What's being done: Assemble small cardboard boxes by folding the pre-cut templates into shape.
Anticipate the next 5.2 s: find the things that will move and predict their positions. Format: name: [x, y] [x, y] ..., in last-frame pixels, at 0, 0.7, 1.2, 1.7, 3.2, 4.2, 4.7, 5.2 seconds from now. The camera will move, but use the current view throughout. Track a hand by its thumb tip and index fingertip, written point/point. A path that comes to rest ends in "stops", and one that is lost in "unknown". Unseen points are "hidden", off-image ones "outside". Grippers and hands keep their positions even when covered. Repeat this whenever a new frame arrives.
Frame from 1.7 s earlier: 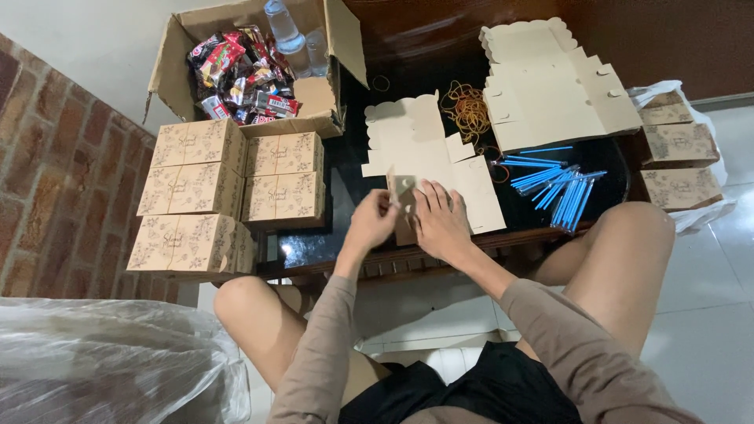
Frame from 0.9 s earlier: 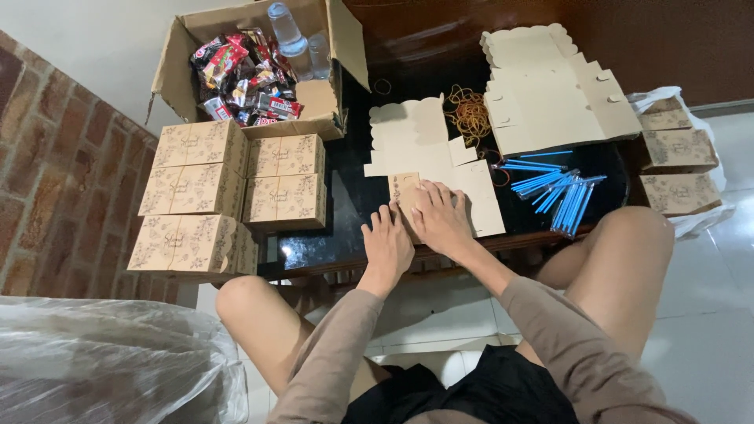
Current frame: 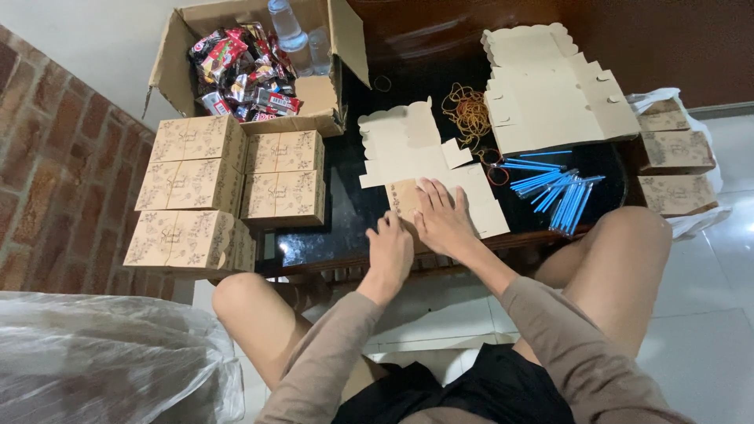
left hand: [402, 236]/[395, 225] [394, 221]/[385, 205] [393, 207]/[369, 192] [392, 212]/[389, 189] [391, 200]/[370, 173] [382, 158]/[375, 139] [385, 156]/[374, 135] [393, 182]/[386, 166]

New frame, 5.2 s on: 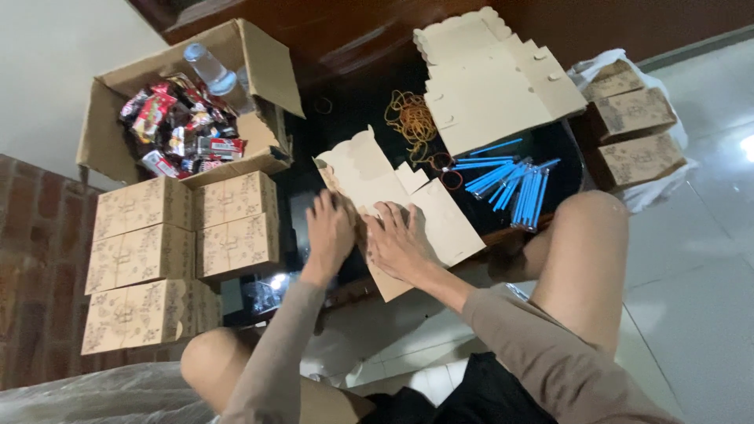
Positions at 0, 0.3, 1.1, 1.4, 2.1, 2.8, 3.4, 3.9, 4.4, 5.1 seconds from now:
tan pre-cut cardboard box template: [386, 203] [383, 187] [367, 187] [366, 188] [359, 192] [351, 192] stops
left hand: [347, 213]/[338, 197] [370, 260]/[362, 234] [420, 280]/[420, 263] [371, 271]/[370, 239] [368, 261]/[358, 246] [345, 250]/[348, 242] [313, 261]/[314, 252] [359, 253]/[362, 251] [376, 247]/[386, 227] [385, 238]/[384, 213]
right hand: [374, 238]/[366, 220] [367, 217]/[365, 200] [405, 226]/[395, 207] [414, 229]/[396, 211] [383, 263]/[395, 233] [379, 243]/[386, 242] [412, 245]/[413, 244] [411, 244]/[414, 241] [412, 234]/[406, 210] [415, 226]/[433, 210]

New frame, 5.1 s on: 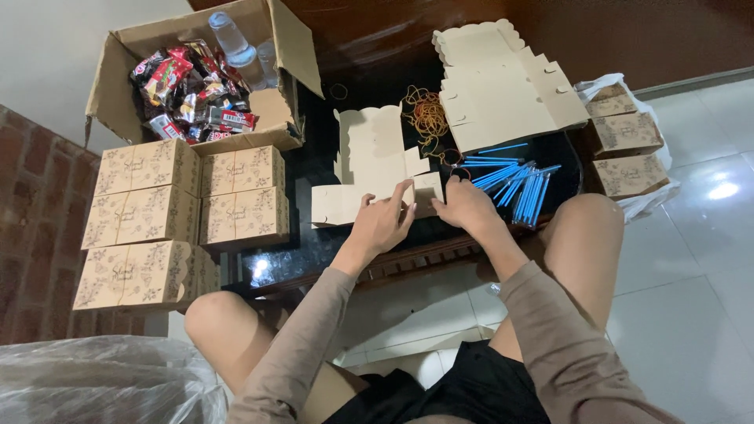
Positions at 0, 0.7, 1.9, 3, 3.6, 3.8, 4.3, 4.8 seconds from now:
left hand: [412, 209]/[411, 187] [408, 203]/[410, 183] [403, 199]/[404, 199] [397, 198]/[399, 201] [399, 199]/[402, 202] [402, 201]/[403, 198] [400, 201]/[398, 202] [401, 205]/[399, 204]
right hand: [437, 204]/[453, 192] [412, 194]/[412, 203] [417, 195]/[415, 201] [410, 202]/[413, 208] [410, 204]/[415, 210] [408, 207]/[414, 212] [412, 197]/[413, 204] [402, 212]/[409, 190]

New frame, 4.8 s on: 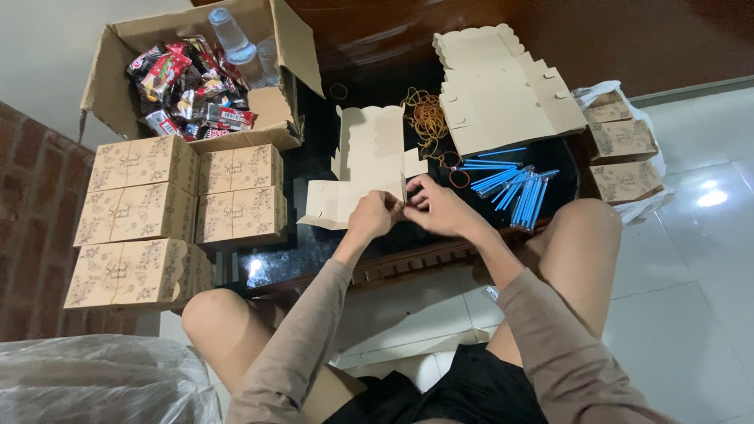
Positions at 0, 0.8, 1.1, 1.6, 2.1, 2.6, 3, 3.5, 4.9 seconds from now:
tan pre-cut cardboard box template: [375, 166] [374, 166] [394, 166] stops
left hand: [398, 206]/[396, 205] [353, 219]/[359, 218] [358, 231]/[361, 223] [356, 230]/[364, 223] [366, 215]/[371, 202] [357, 198]/[350, 191] [349, 206]/[339, 202] [351, 201]/[346, 193] [369, 211]/[381, 225]
right hand: [400, 213]/[407, 191] [408, 220]/[411, 216] [444, 213]/[450, 204] [375, 221]/[387, 224] [374, 214]/[395, 233] [378, 205]/[396, 230] [383, 203]/[400, 231] [385, 206]/[395, 222] [386, 212]/[386, 215]

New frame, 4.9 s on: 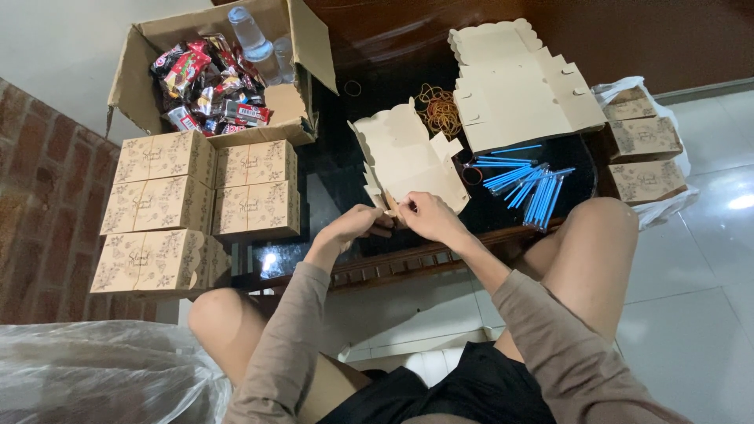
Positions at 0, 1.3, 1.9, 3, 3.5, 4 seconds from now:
left hand: [383, 208]/[394, 223] [385, 212]/[386, 219] [397, 205]/[390, 216] [403, 206]/[394, 218] [398, 204]/[400, 214] [393, 205]/[392, 216]

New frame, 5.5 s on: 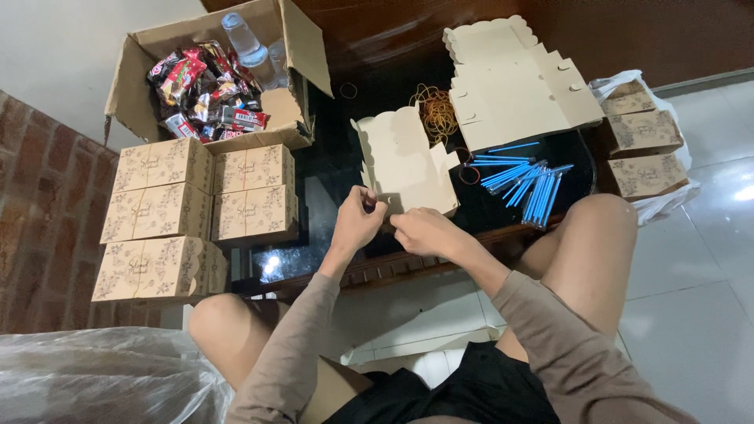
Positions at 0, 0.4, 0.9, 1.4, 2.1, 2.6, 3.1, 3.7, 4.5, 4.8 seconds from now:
tan pre-cut cardboard box template: [405, 166] [413, 183] [412, 182] [412, 182] [413, 184] [414, 185] [411, 185] [397, 192] stops
left hand: [380, 207]/[374, 203] [381, 216]/[374, 213] [393, 217]/[383, 214] [389, 207]/[378, 201] [395, 211]/[375, 226] [392, 210]/[375, 227] [391, 209]/[373, 223] [388, 230]/[384, 213] stops
right hand: [400, 228]/[406, 238] [391, 233]/[403, 249] [418, 226]/[394, 188] [409, 228]/[393, 202] [409, 232]/[396, 210] [464, 181]/[462, 171] [461, 204]/[440, 193] [449, 202]/[435, 209] [443, 191]/[422, 174] [449, 197]/[428, 191]

